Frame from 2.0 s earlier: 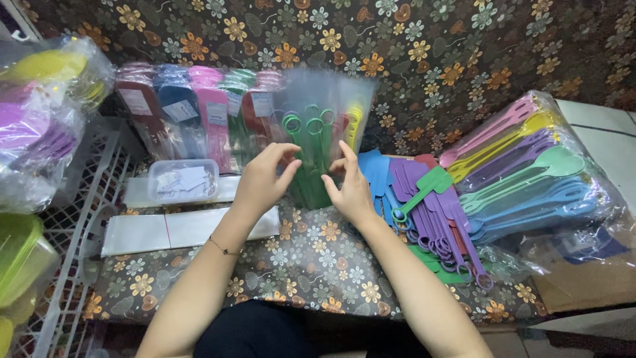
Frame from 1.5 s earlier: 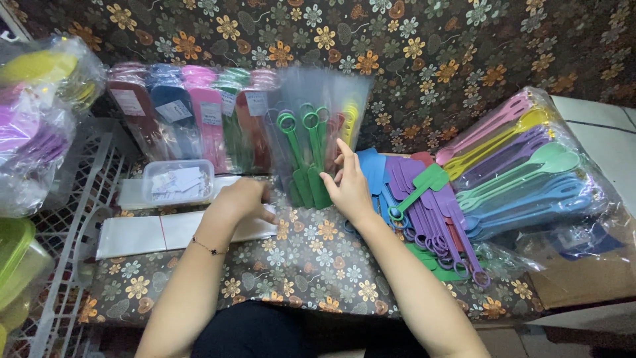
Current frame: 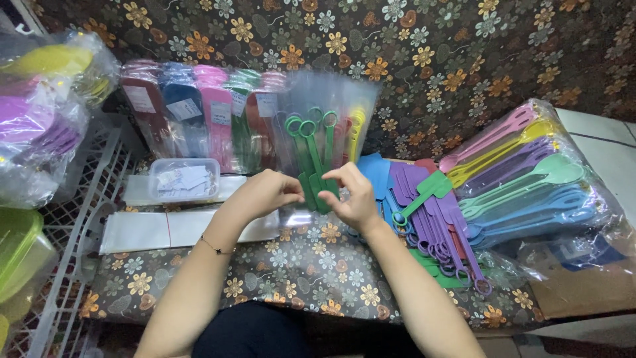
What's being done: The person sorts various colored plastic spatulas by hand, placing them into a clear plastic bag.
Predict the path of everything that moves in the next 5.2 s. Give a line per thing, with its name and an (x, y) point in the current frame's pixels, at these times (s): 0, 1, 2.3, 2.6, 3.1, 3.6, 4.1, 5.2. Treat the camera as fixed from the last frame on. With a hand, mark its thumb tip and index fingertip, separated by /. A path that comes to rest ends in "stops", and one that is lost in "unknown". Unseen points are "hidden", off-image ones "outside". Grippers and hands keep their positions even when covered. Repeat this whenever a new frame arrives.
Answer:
green plastic spatula: (422, 196) (422, 196) (416, 193) (393, 169) (402, 158) (424, 152) (419, 165) (419, 159)
clear plastic sleeve bag: (283, 219) (307, 219) (308, 203) (306, 204) (302, 207) (304, 206) (303, 201) (313, 212)
left hand: (298, 203)/(301, 204) (310, 177)/(312, 173) (299, 164)/(306, 163) (299, 168)/(304, 167) (301, 166)/(303, 164) (303, 169)/(302, 172) (299, 163)/(306, 157) (307, 168)/(307, 175)
right hand: (315, 194)/(322, 179) (318, 185)/(318, 190) (413, 182)/(406, 162) (391, 169)/(379, 140) (402, 159)/(424, 135) (436, 150)/(434, 137) (411, 149)/(416, 142) (411, 161)/(412, 157)

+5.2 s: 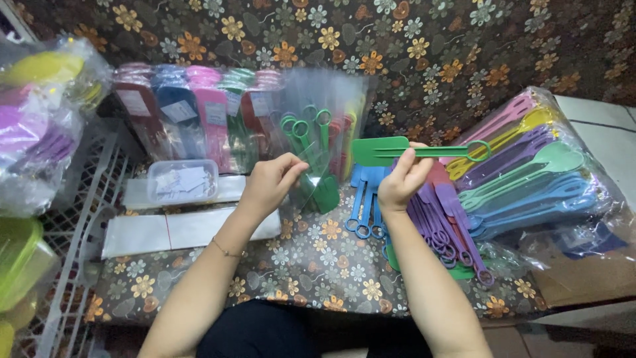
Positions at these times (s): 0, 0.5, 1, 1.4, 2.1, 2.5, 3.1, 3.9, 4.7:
green plastic spatula: (417, 152) (395, 152) (357, 151) (330, 156) (347, 181) (368, 175) (389, 194) stops
blue plastic spatula: hidden hidden hidden hidden hidden hidden hidden (403, 150) (383, 164)
left hand: (304, 165)/(304, 172) (307, 170)/(301, 186) (311, 180)/(313, 181) (311, 184)/(312, 180) (309, 181)/(310, 177) (308, 180)/(310, 177) (310, 179)/(312, 177) (307, 177)/(309, 174) (309, 170)/(307, 176)
right hand: (409, 154)/(410, 150) (415, 152)/(413, 146) (393, 154)/(390, 150) (389, 150)/(390, 148) (365, 160)/(376, 150) (369, 181)/(384, 165) (376, 174)/(395, 165) (404, 149)/(405, 145) (372, 147)/(376, 146)

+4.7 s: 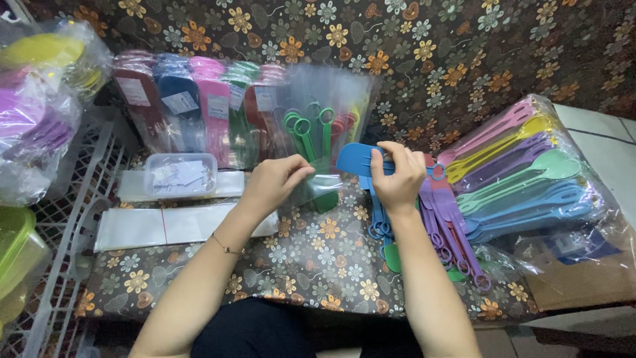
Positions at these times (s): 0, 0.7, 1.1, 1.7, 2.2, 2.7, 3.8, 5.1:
blue plastic spatula: (386, 165) (388, 164) (389, 164) (373, 171) (347, 175) (343, 165) (348, 166) (350, 175)
clear plastic sleeve bag: (318, 217) (316, 216) (317, 217) (308, 214) (303, 210) (306, 206) (303, 209) (310, 203)
left hand: (310, 169)/(308, 175) (310, 175)/(308, 175) (312, 177)/(309, 177) (316, 180)/(313, 171) (314, 183)/(311, 178) (313, 178)/(309, 170) (314, 172)/(311, 166) (289, 147)/(311, 150)
right hand: (375, 148)/(378, 147) (380, 147)/(382, 147) (380, 146)/(383, 144) (356, 160)/(361, 153) (352, 158)/(353, 143) (382, 149)/(400, 128) (372, 165)/(415, 142) (399, 157)/(386, 139)

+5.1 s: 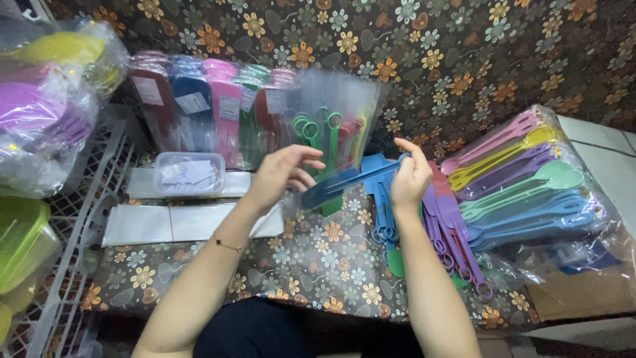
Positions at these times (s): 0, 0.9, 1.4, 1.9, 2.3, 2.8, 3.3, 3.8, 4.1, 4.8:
blue plastic spatula: (356, 178) (331, 154) (320, 161) (313, 161) (294, 145) (288, 145) (291, 146) (299, 146) (279, 143) (286, 139)
clear plastic sleeve bag: (316, 204) (307, 157) (310, 160) (309, 160) (300, 149) (294, 150) (297, 151) (304, 151) (289, 152) (295, 147)
left hand: (298, 149)/(318, 152) (276, 141)/(290, 127) (306, 156)/(301, 144) (322, 168)/(319, 162) (287, 142)/(292, 147) (313, 158)/(319, 154) (318, 162)/(322, 161) (326, 165)/(336, 162) (272, 133)/(282, 124) (317, 159)/(324, 152)
right hand: (404, 162)/(392, 144) (384, 172)/(383, 152) (373, 182)/(371, 161) (361, 181)/(360, 162) (367, 181)/(368, 158) (347, 185)/(355, 168) (351, 188)/(368, 162) (334, 193)/(340, 164) (330, 193)/(333, 169) (337, 182)/(346, 170)

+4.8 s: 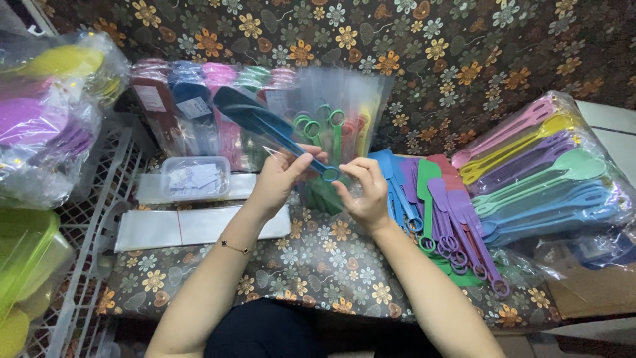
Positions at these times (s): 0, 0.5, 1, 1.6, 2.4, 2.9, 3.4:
blue plastic spatula: (280, 137) (332, 92) (290, 142) (278, 133) (320, 161) (331, 160) (333, 158)
clear plastic sleeve bag: (289, 144) (338, 102) (296, 148) (280, 133) (319, 147) (331, 146) (332, 145)
left hand: (311, 156)/(320, 148) (270, 142)/(237, 115) (302, 158)/(293, 146) (265, 154)/(273, 150) (307, 156)/(283, 114) (321, 171)/(316, 143) (308, 169)/(300, 156)
right hand: (334, 178)/(342, 166) (382, 153)/(375, 151) (371, 219)/(349, 185) (352, 213)/(358, 169) (332, 178)/(338, 146) (341, 175)/(336, 152) (325, 191)/(323, 187)

